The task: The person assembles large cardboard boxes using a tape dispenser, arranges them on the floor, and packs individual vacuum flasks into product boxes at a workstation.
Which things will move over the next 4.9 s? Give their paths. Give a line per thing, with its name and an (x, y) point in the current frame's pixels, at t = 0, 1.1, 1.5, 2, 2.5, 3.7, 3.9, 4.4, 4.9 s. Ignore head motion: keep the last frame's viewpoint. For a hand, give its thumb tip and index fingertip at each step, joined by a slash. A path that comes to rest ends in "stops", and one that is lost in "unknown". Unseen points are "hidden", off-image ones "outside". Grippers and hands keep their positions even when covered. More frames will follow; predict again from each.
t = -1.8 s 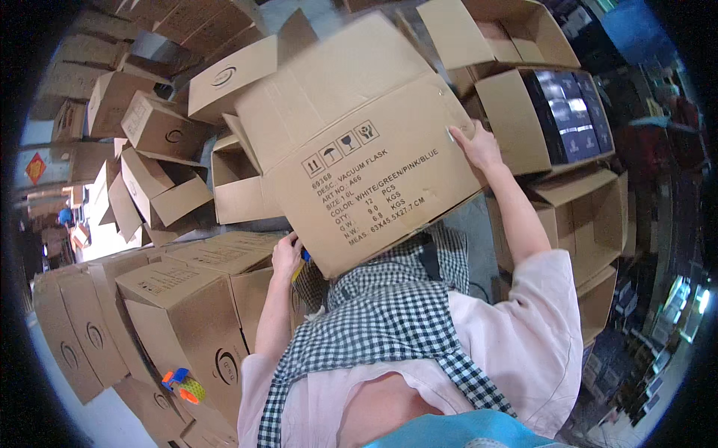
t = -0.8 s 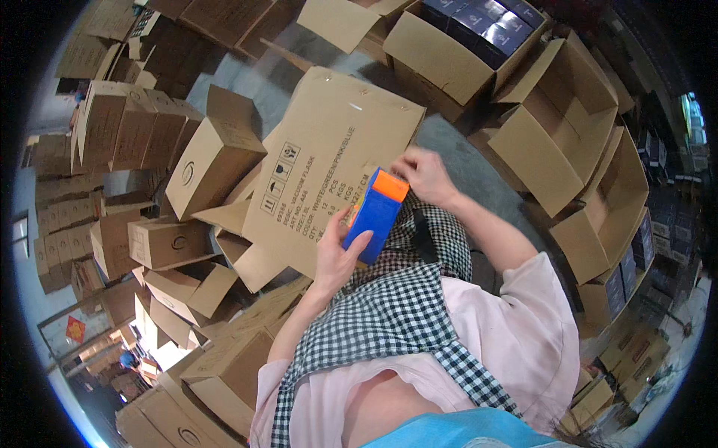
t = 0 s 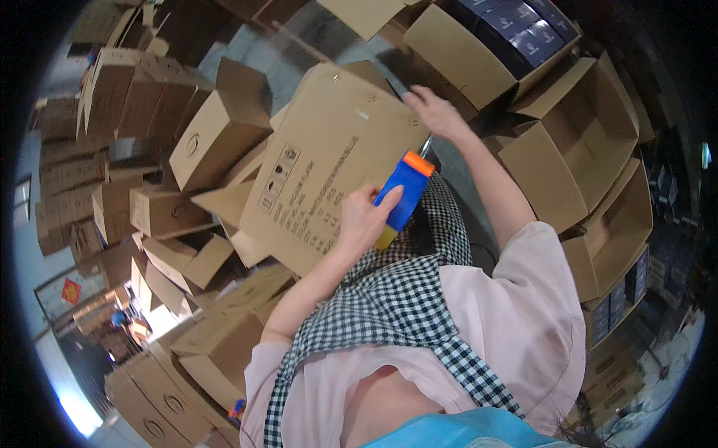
blue and orange tape dispenser: (403, 195) (327, 294) (326, 300) (315, 263) (311, 266) (324, 259) (319, 261) (289, 262) (301, 227)
large printed cardboard box: (331, 162) (343, 162) (345, 154) (346, 146) (343, 149) (355, 128) (346, 130) (336, 156) (280, 114)
large printed cardboard box: hidden (286, 118) (286, 118) (286, 118) (286, 118) (286, 118) (286, 118) (286, 118) (310, 120)
left hand: (400, 191)/(384, 198) (321, 304)/(318, 302) (323, 306)/(320, 303) (307, 253)/(308, 257) (317, 234)/(302, 250) (324, 231)/(311, 231) (320, 240)/(314, 236) (283, 226)/(279, 223) (165, 208)/(169, 208)
right hand: (407, 107)/(422, 92) (343, 220)/(326, 195) unknown

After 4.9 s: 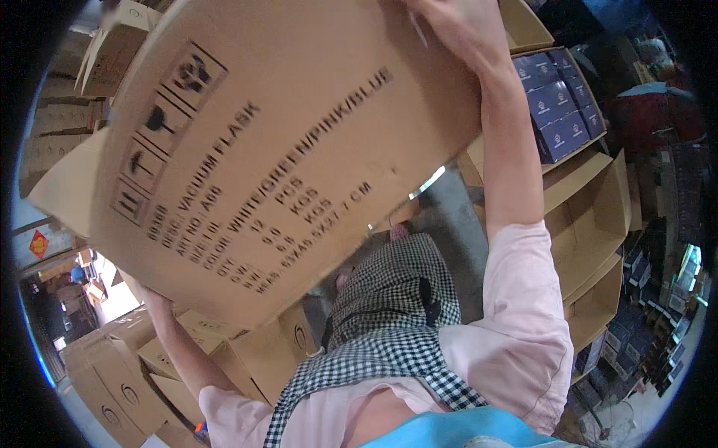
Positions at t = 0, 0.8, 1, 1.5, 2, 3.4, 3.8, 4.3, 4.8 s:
blue and orange tape dispenser: (283, 282) (310, 231) (318, 286) (259, 298) (237, 286) (250, 238) (243, 125) (242, 116) (241, 180)
large printed cardboard box: (280, 157) (335, 66) (335, 66) (335, 66) hidden (312, 19) (292, 34) (279, 43) (303, 84)
large printed cardboard box: (309, 160) (342, 170) (342, 170) (287, 194) (243, 206) (220, 202) stops
left hand: (148, 260)/(151, 255) (302, 234)/(297, 226) (315, 287)/(310, 281) (254, 295)/(250, 293) (225, 279)/(222, 273) (236, 228)/(236, 239) (237, 117)/(234, 123) (234, 105)/(231, 104) (253, 172)/(251, 174)
right hand: outside (356, 213)/(355, 189) (349, 209)/(345, 184) (314, 195)/(316, 189) (175, 150)/(167, 125) (296, 28)/(309, 12) (306, 54)/(311, 39) (327, 43)/(340, 41) (388, 105)/(386, 116)

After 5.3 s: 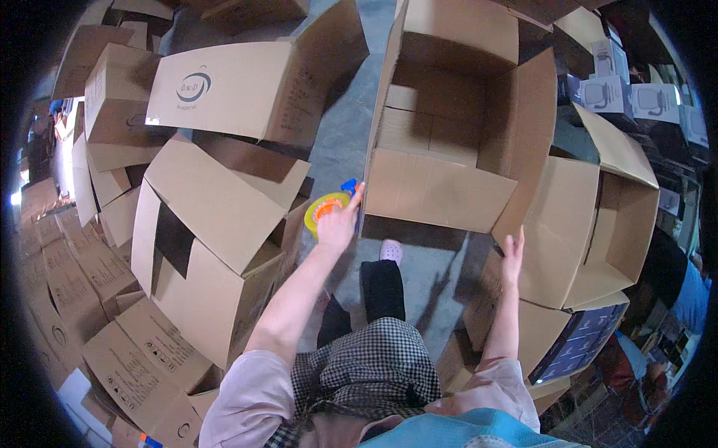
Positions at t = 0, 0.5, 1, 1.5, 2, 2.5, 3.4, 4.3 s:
blue and orange tape dispenser: (331, 209) (302, 206) (355, 186) (230, 352) (255, 361) (243, 371) (400, 280) (248, 349)
large printed cardboard box: (449, 132) (432, 142) (426, 118) (335, 153) stops
large printed cardboard box: (213, 246) (213, 246) (213, 246) (213, 246) (152, 302) (119, 381) (441, 111) (495, 130)
large printed cardboard box: (269, 174) (269, 174) (269, 174) (269, 174) (269, 174) (269, 174) (269, 174) (225, 204)
left hand: (348, 210)/(357, 184) (332, 198)/(337, 168) (390, 200)/(388, 202) (231, 360)/(225, 351) (252, 352)/(253, 347) (240, 359)/(235, 348) (408, 268)/(407, 241) (247, 356)/(243, 349)
right hand: (508, 237)/(517, 227) (533, 187)/(560, 186) (438, 203)/(451, 184) (329, 256)/(337, 252) (201, 315)/(197, 305) outside (450, 264)/(475, 219) (270, 255)/(272, 226)

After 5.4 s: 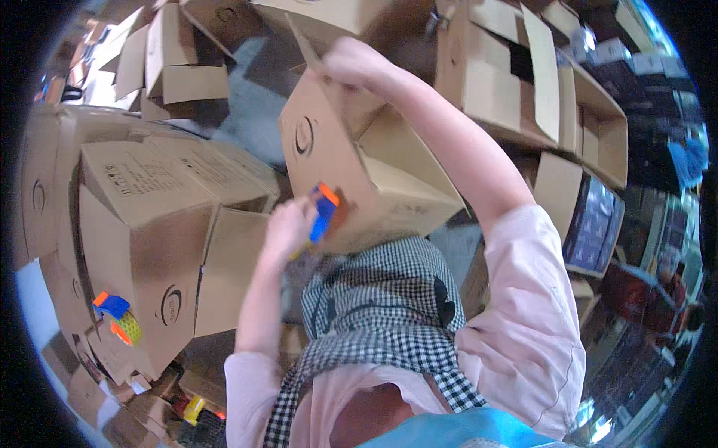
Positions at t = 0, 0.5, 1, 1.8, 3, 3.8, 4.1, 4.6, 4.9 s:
blue and orange tape dispenser: (320, 215) (322, 191) (334, 236) (278, 264) hidden (474, 92) (375, 112) (272, 89) (293, 69)
large printed cardboard box: (365, 162) (363, 161) (366, 156) (413, 223) (413, 175) (539, 66) (532, 66) (522, 38) (522, 38)
large printed cardboard box: (331, 17) (331, 17) (331, 17) (331, 17) (331, 17) (331, 17) (331, 17) (331, 17) (320, 5)
left hand: (312, 203)/(312, 199) (326, 177)/(323, 171) (375, 213)/(354, 221) (301, 247)/(289, 249) (324, 270)/(335, 276) (484, 88)/(471, 83) (384, 102)/(375, 102) (274, 85)/(269, 87) (293, 65)/(288, 69)
right hand: (322, 72)/(333, 80) (444, 216)/(455, 218) (431, 195)/(425, 198) (451, 264)/(455, 259) (576, 331)/(577, 299) (580, 168)/(601, 142) (598, 140)/(599, 116) outside/(405, 5) outside

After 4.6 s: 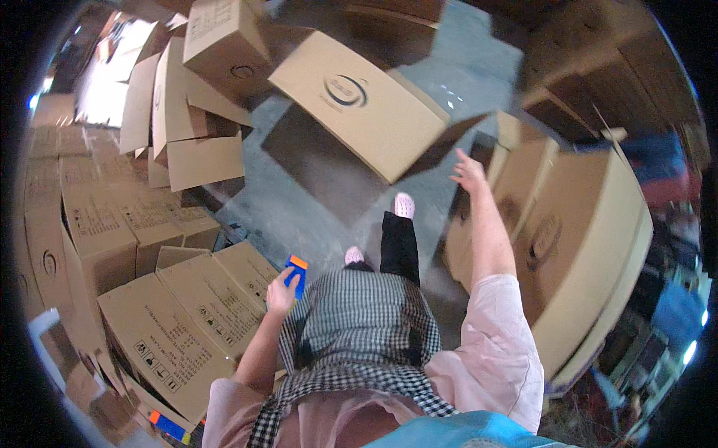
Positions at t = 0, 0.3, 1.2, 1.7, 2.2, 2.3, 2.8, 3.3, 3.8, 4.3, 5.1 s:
blue and orange tape dispenser: (295, 278) (319, 238) (322, 189) (530, 246) (353, 219) (287, 204) (203, 196) (235, 97) (240, 91) (215, 105) (228, 61)
large printed cardboard box: (359, 106) (363, 106) (426, 50) (656, 300) (568, 32) stops
large printed cardboard box: (230, 45) (230, 45) (230, 45) (230, 45) (230, 45) (230, 45) (230, 45) (251, 28) (245, 44) (266, 33) (264, 37)
left hand: (298, 276)/(292, 269) (319, 234)/(314, 230) (333, 145)/(344, 146) (549, 239)/(544, 233) (370, 221)/(371, 213) (306, 206)/(306, 200) (197, 195)/(200, 193) (232, 96)/(233, 98) (236, 85)/(236, 91) (225, 93)/(228, 95) (215, 72)/(217, 67)
right hand: (457, 151)/(461, 157) (456, 116)/(462, 115) (590, 240)/(693, 230) unknown

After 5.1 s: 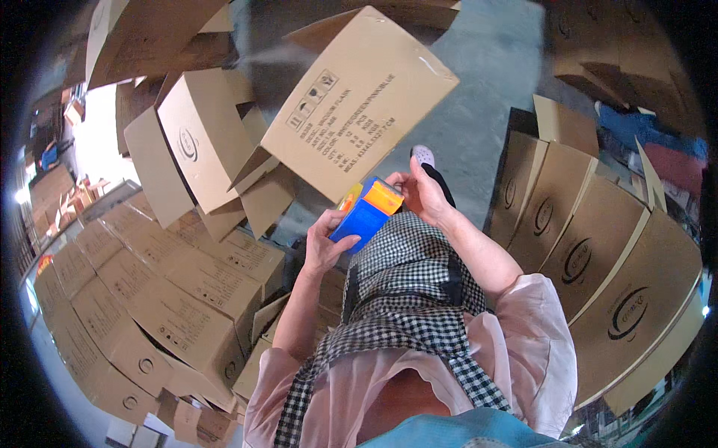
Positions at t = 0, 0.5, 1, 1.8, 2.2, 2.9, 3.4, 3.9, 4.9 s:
blue and orange tape dispenser: (366, 214) (414, 140) (425, 132) (328, 233) (327, 229) (303, 194) (302, 206) (296, 210) (334, 225)
large printed cardboard box: (359, 103) (359, 103) (359, 103) (355, 123) (355, 120) (354, 112) (352, 116) (343, 117) (439, 111)
left hand: (358, 238)/(349, 217) (411, 142)/(398, 146) (426, 129)/(407, 138) (323, 239)/(315, 240) (323, 233)/(316, 230) (314, 177)/(296, 179) (313, 181)/(296, 180) (303, 183)/(292, 185) (339, 228)/(321, 222)
right hand: (406, 159)/(384, 186) (476, 65)/(478, 67) (457, 75)/(473, 66) (427, 55)/(451, 52) (427, 52)/(452, 53) (344, 183)/(333, 181) (463, 79)/(486, 93) (438, 79)/(427, 78) (442, 153)/(471, 134)

